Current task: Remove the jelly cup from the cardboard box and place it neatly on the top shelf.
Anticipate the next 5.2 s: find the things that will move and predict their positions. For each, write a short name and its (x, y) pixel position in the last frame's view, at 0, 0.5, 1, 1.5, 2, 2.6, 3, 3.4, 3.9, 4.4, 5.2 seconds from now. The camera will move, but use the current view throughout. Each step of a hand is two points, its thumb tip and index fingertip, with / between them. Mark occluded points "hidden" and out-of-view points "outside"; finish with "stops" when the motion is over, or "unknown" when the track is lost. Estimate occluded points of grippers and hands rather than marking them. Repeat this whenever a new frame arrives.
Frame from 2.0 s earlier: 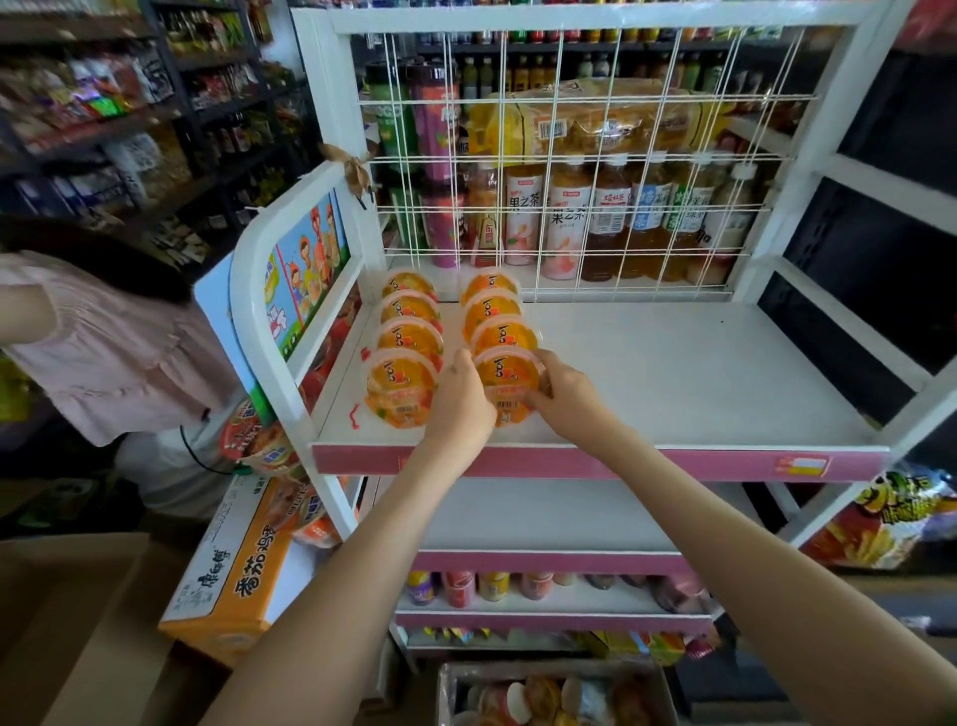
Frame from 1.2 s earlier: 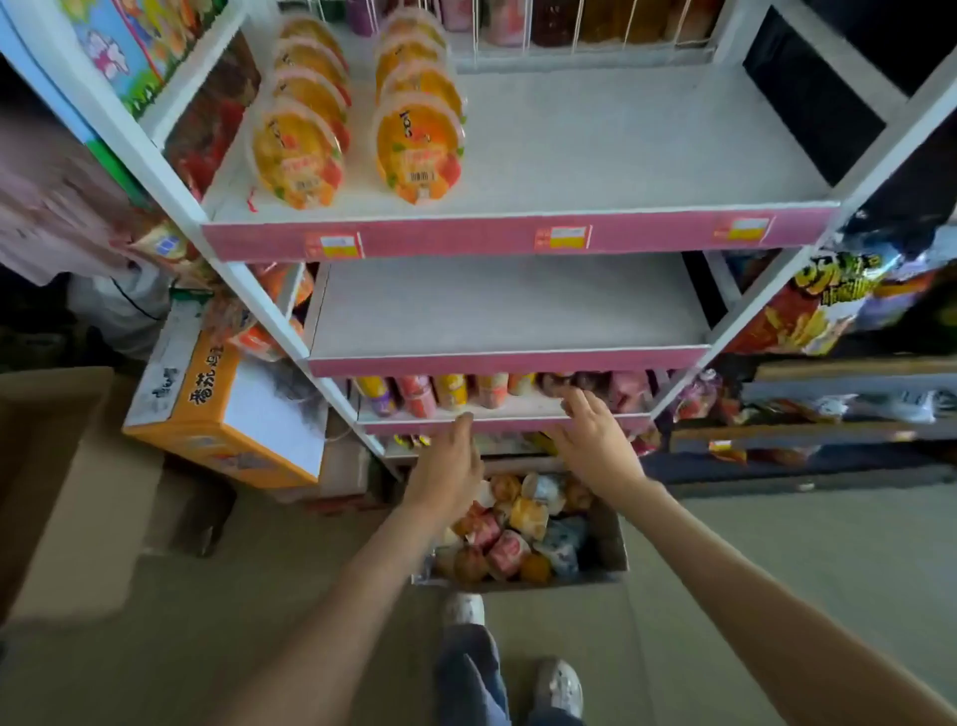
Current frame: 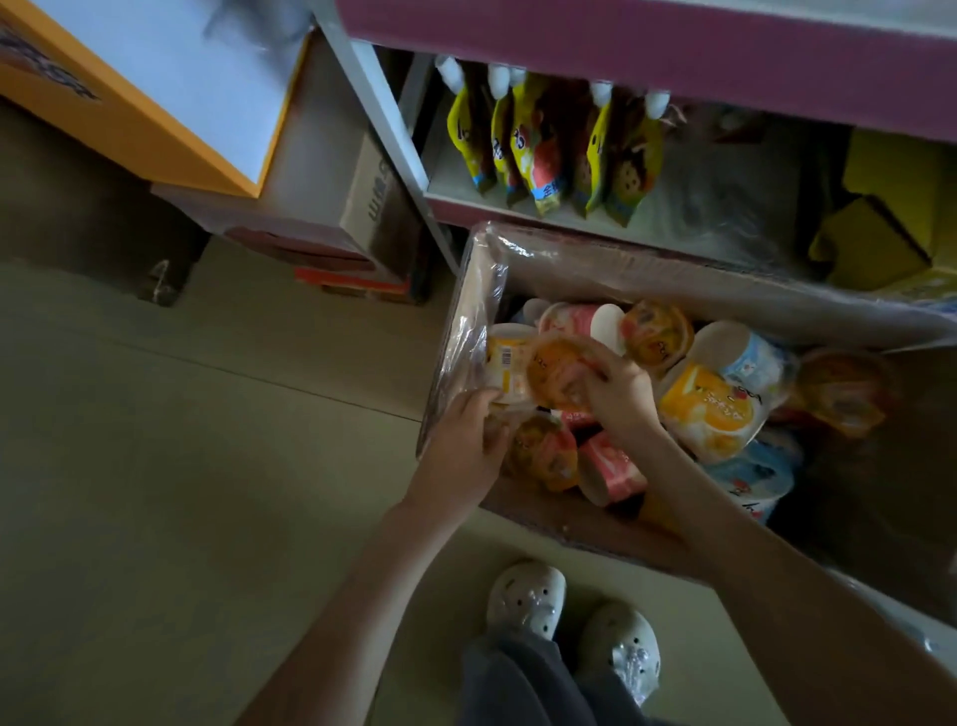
orange jelly cup: (559, 371) (454, 391) (394, 430) hidden hidden hidden hidden hidden hidden hidden hidden
orange jelly cup: (541, 452) (551, 451) (557, 433) hidden hidden hidden hidden hidden hidden hidden hidden
left hand: (510, 420)/(503, 382) (456, 399)/(446, 362) (390, 441)/(376, 398) unknown
right hand: (590, 367)/(569, 335) (543, 412)/(564, 397) (595, 421)/(584, 410) unknown

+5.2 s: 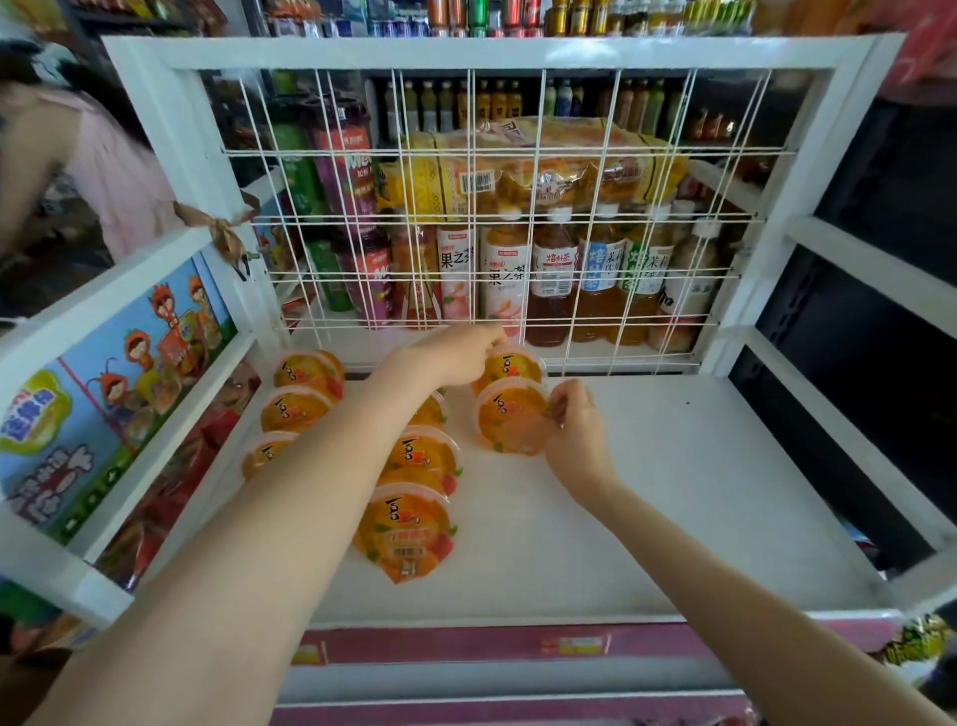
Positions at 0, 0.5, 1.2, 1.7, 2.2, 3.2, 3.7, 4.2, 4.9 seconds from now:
orange jelly cup: (514, 416) (522, 407) (514, 389) stops
orange jelly cup: outside outside outside outside outside outside outside outside (310, 571)
orange jelly cup: outside outside outside outside outside outside outside outside (537, 483)
left hand: (478, 354)/(506, 341) (513, 365)/(519, 339) outside outside outside outside outside outside (360, 515)/(338, 471)
right hand: (550, 419)/(548, 406) (548, 412)/(572, 388) outside outside outside outside outside outside (516, 490)/(547, 440)

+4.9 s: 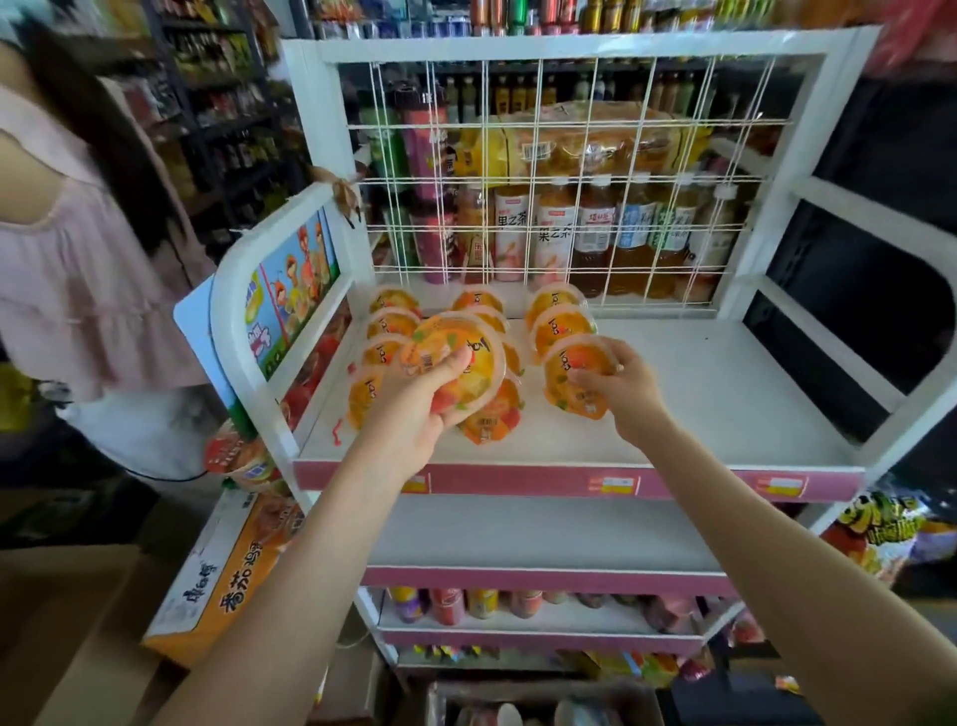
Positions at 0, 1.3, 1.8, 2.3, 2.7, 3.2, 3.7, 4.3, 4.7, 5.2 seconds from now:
orange jelly cup: (455, 364) (576, 369) (585, 411) (585, 401) (576, 401) (577, 397) (572, 390) (572, 390) hidden hidden
orange jelly cup: (580, 374) hidden (572, 350) (572, 350) (572, 350) (572, 350) (572, 350) (572, 350) hidden hidden
left hand: (473, 350)/(454, 328) (560, 344)/(554, 325) (561, 410)/(535, 380) (555, 368)/(551, 355) (544, 369)/(535, 362) (553, 369)/(536, 363) (560, 420)/(559, 407) (556, 705)/(565, 692) outside outside
right hand: (565, 375)/(588, 344) (566, 394)/(554, 374) (595, 403)/(586, 364) (601, 324)/(593, 320) (606, 364)/(609, 366) (607, 372)/(607, 371) (629, 417)/(624, 400) (652, 698)/(645, 683) outside outside

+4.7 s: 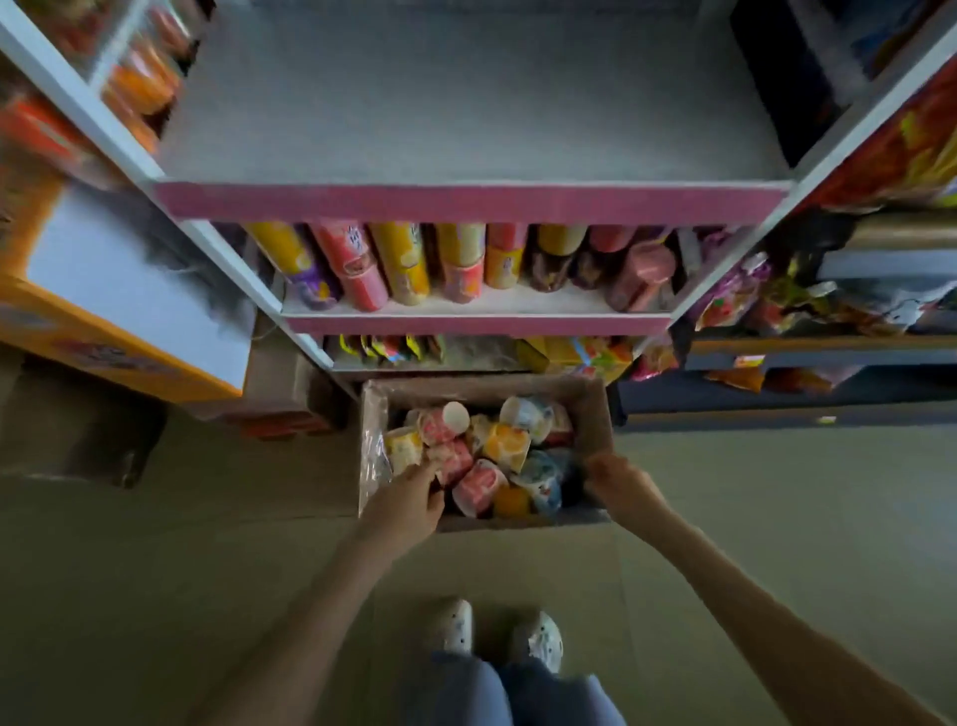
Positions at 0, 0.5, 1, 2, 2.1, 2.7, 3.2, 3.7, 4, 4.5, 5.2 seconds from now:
orange jelly cup: (511, 503) (511, 503) (511, 503) (466, 438) (452, 435) (425, 435) (443, 446) (451, 445) (452, 437) (447, 434) (427, 427)
yellow yogurt cup: (505, 445) (505, 445) (505, 445) (498, 450) (496, 446) (518, 450) (516, 459) (488, 457) (495, 455) (482, 455) (497, 424)
left hand: (440, 488)/(445, 457) (470, 478)/(483, 450) (476, 488)/(498, 468) (468, 440)/(465, 421) (457, 436)/(449, 415) (430, 432)/(424, 420) (449, 445)/(439, 429) (457, 445)/(450, 431) (456, 434)/(449, 427) (447, 424)/(447, 430) (428, 416)/(425, 420)
right hand: (590, 480)/(582, 465) (492, 484)/(511, 490) (525, 498)/(488, 489) (496, 457)/(491, 409) (495, 463)/(488, 418) (517, 470)/(519, 412) (517, 470)/(501, 429) (490, 446)/(484, 414) (506, 478)/(502, 424) (485, 475)/(491, 427) (500, 430)/(517, 397)

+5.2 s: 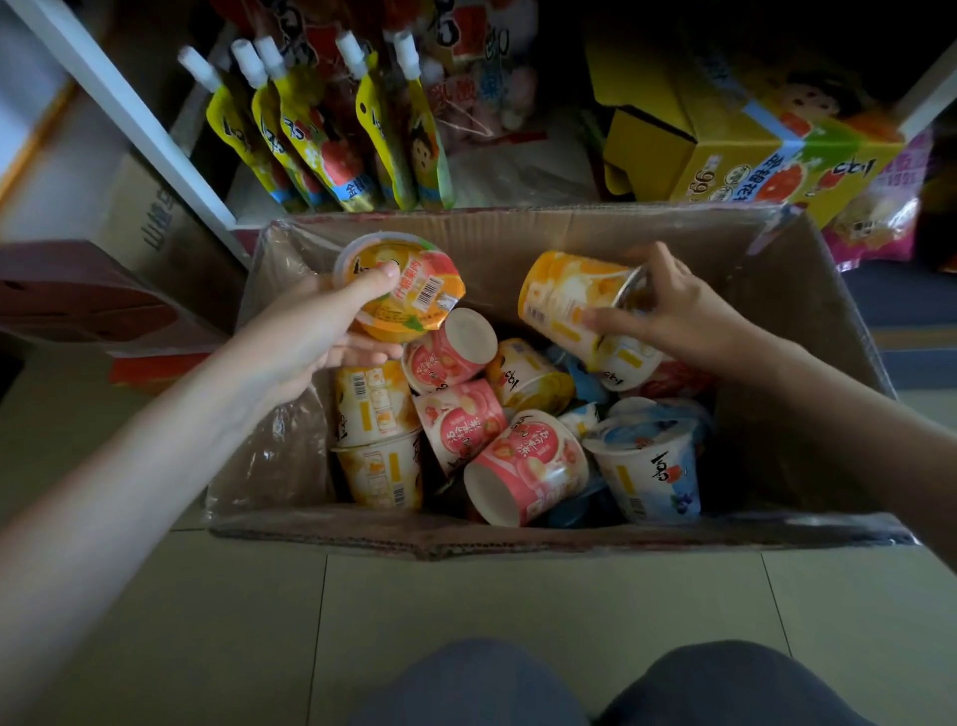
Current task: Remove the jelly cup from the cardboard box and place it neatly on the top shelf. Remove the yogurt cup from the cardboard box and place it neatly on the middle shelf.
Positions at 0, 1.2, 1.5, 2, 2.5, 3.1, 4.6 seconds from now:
yellow yogurt cup: (576, 304) (673, 321) (673, 321) (673, 321) hidden hidden (594, 363)

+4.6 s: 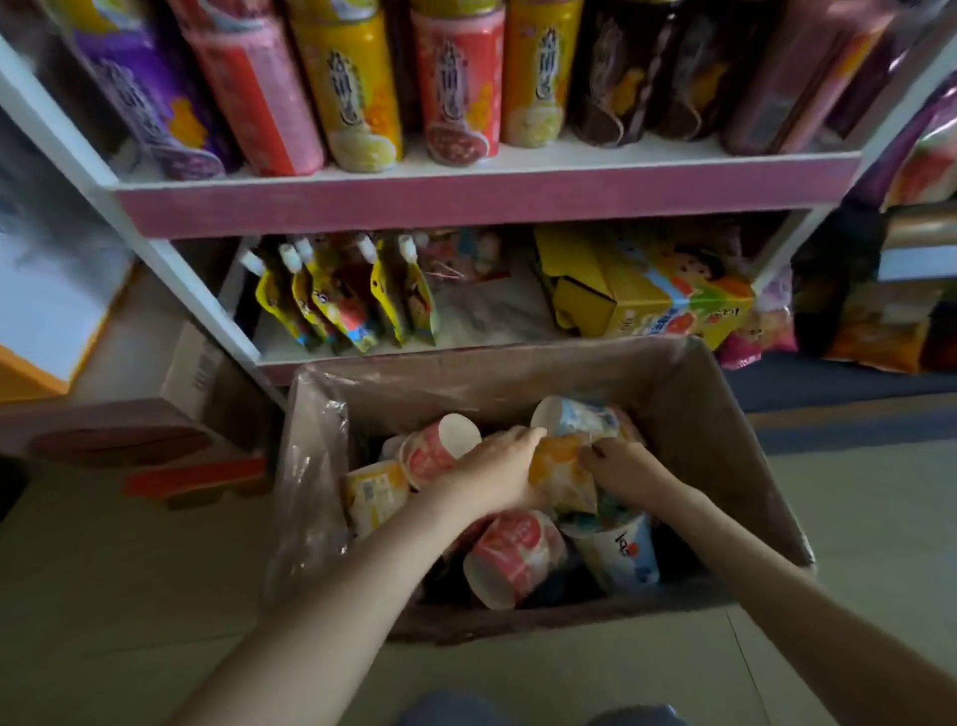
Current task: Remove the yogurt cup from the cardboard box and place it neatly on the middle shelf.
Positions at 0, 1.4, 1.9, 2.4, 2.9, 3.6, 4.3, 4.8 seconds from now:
yellow yogurt cup: (562, 473) (549, 442) (537, 457) (545, 439) (540, 416) (520, 325) hidden hidden
pink yogurt cup: (438, 449) (457, 449) (454, 452) (457, 455) (465, 436) (385, 333) hidden hidden
left hand: (561, 495)/(549, 426) (446, 437)/(439, 432) (461, 449)/(426, 424) (464, 452)/(417, 414) (471, 429)/(436, 392) (411, 398)/(386, 304) unknown
right hand: (582, 447)/(587, 468) (530, 441)/(583, 368) (519, 463)/(558, 389) (532, 445)/(566, 380) (542, 426)/(560, 360) (522, 345)/(499, 321) unknown

